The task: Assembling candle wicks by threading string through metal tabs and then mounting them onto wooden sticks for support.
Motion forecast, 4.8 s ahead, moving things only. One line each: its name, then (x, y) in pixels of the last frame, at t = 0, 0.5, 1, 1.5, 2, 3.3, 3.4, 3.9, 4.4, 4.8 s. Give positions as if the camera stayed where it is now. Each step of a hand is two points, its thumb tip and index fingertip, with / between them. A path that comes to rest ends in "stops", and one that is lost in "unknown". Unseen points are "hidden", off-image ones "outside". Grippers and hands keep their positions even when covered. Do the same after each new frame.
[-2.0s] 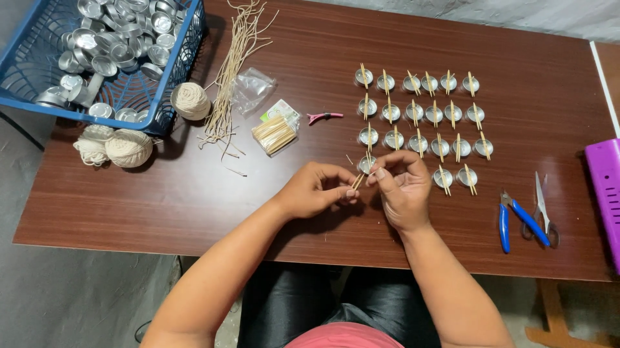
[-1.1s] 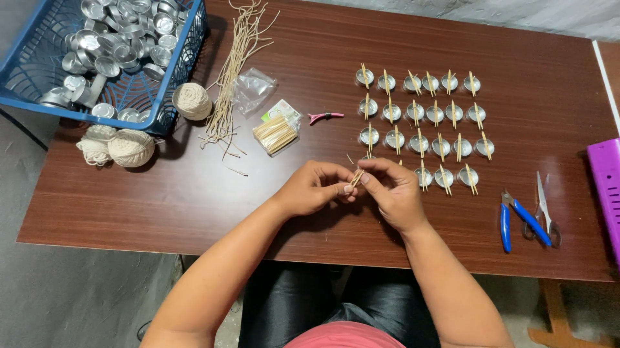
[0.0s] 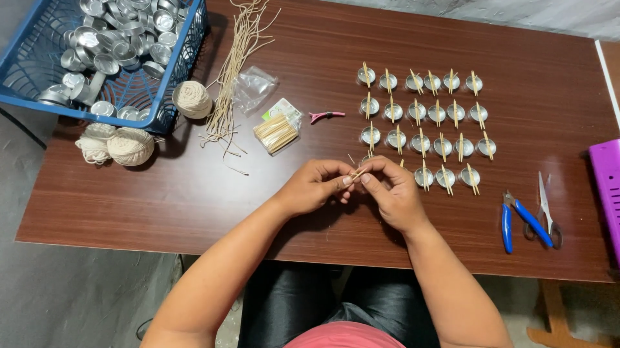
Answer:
pair of wooden sticks with wick: (356, 177) (356, 180) (356, 181) (357, 178) (353, 179) (350, 178) (349, 179) (339, 157) (336, 152) (342, 159)
left hand: (352, 179)/(358, 181) (351, 185)/(357, 187) (348, 189)/(359, 186) (352, 185)/(364, 178) (349, 181)/(355, 179) (345, 181)/(352, 178) (346, 181)/(353, 178) (338, 161)/(344, 158) (338, 159)/(343, 156) (343, 166)/(351, 167)
right hand: (360, 173)/(356, 172) (355, 183)/(357, 178) (353, 184)/(351, 178) (356, 179)/(352, 174) (355, 179)/(350, 175) (353, 175)/(350, 171) (354, 174)/(350, 172) (340, 216)/(333, 210) (357, 269)/(349, 259) (363, 265)/(360, 262)

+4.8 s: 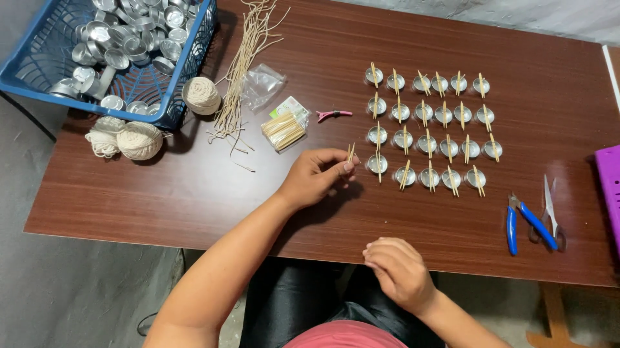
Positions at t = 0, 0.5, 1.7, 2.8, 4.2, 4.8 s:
pair of wooden sticks with wick: (350, 157) (356, 165) (362, 164) stops
left hand: (351, 163)/(358, 164) (358, 173)/(363, 173) (357, 171)/(358, 167) (354, 178)/(357, 177) (357, 174)/(359, 175) (359, 172)/(361, 172)
right hand: (370, 262)/(366, 260) (366, 160)/(355, 148) (361, 161)/(356, 162) (354, 175)/(353, 172) (359, 172)/(358, 170) (364, 169)/(363, 170)

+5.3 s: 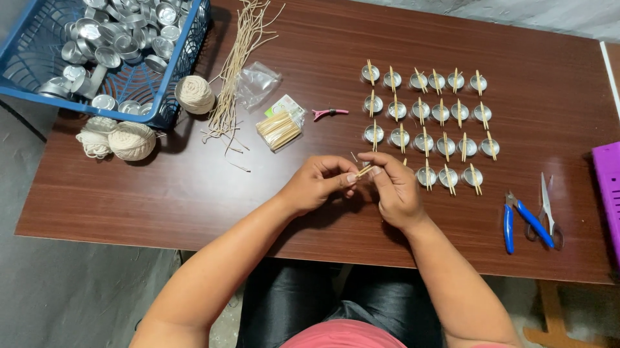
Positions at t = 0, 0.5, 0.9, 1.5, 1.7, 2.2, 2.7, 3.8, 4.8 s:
pair of wooden sticks with wick: (363, 172) (366, 173) (365, 170) (367, 163) (365, 161) (360, 161) (361, 169) (363, 167) (374, 186)
left hand: (358, 176)/(360, 177) (358, 178)/(362, 179) (357, 174)/(360, 176) (351, 171)/(361, 162) (346, 167)/(358, 158) (340, 166)/(357, 163) (344, 171)/(358, 170) (344, 170)/(357, 170) (348, 184)/(366, 189)
right hand: (377, 166)/(361, 156) (368, 171)/(361, 169) (366, 171)/(357, 169) (362, 165)/(354, 161) (363, 166)/(359, 154) (367, 168)/(359, 159) (368, 168)/(364, 171) (366, 171)/(362, 170) (377, 179)/(370, 179)

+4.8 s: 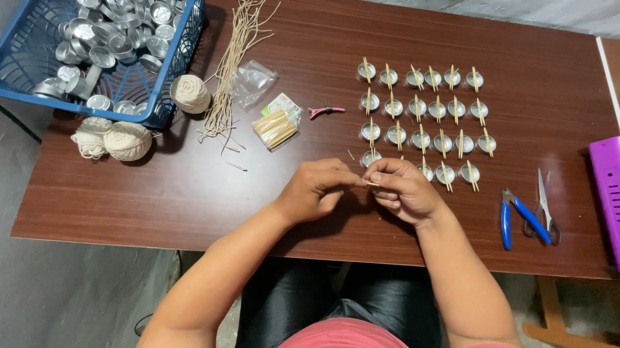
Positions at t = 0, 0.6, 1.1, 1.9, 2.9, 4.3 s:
pair of wooden sticks with wick: (370, 184) (364, 168) (360, 163) (363, 171) (358, 181) (360, 174)
left hand: (344, 182)/(362, 186) (344, 166)/(356, 168) (349, 171)/(360, 168) (345, 172)/(359, 171) (351, 180)/(354, 169) (352, 178)/(353, 172)
right hand: (374, 177)/(367, 176) (365, 176)/(360, 172) (376, 170)/(361, 168) (360, 171)/(357, 168) (363, 180)/(359, 179) (358, 172)/(355, 171)

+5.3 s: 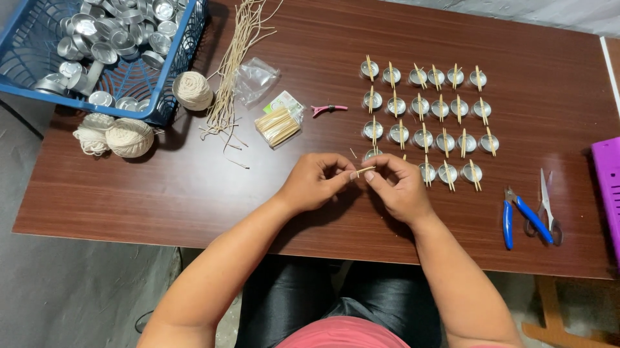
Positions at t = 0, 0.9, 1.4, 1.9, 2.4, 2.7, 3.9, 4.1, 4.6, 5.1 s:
pair of wooden sticks with wick: (362, 170) (362, 172) (354, 178) (354, 178) (360, 169) (361, 169) (354, 179) stops
aluminum tealight cup: (153, 60) (153, 60) (153, 60) (153, 60) (153, 60) (153, 60) (153, 60) (153, 60) (153, 60) (208, 91)
left hand: (353, 174)/(356, 173) (351, 175)/(353, 176) (350, 178)/(353, 179) (351, 178)/(354, 179) (352, 172)/(355, 173) (352, 174)/(356, 171) (353, 181)/(351, 178) (354, 183)/(352, 181) (355, 188)/(352, 177) (132, 56)/(146, 40)
right hand: (367, 172)/(362, 164) (361, 174)/(359, 164) (356, 177)/(354, 175) (355, 177)/(353, 174) (371, 165)/(367, 161) (372, 161)/(369, 162) (357, 173)/(357, 172) (358, 173)/(357, 171) (361, 172)/(358, 172) (361, 172)/(361, 175)

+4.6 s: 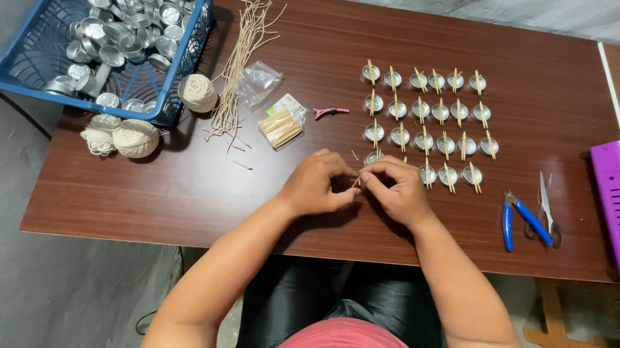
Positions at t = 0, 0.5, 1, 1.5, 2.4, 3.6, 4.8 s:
pair of wooden sticks with wick: (357, 181) (357, 181) (357, 181) (369, 179) (361, 184) (350, 170) (498, 169)
aluminum tealight cup: (159, 63) (211, 93) (260, 121) (307, 148) (356, 183) (348, 173) (498, 172)
left hand: (356, 189)/(353, 178) (139, 59)/(153, 43) (147, 64)/(147, 65) (315, 143)/(322, 134) (344, 154)/(373, 166) (326, 154)/(359, 152) (334, 167)/(355, 150)
right hand: (362, 173)/(359, 173) (362, 173)/(362, 176) (362, 173)/(363, 174) (383, 164)/(379, 166) (368, 167)/(364, 165) (354, 191)/(368, 145) (494, 184)/(519, 156)

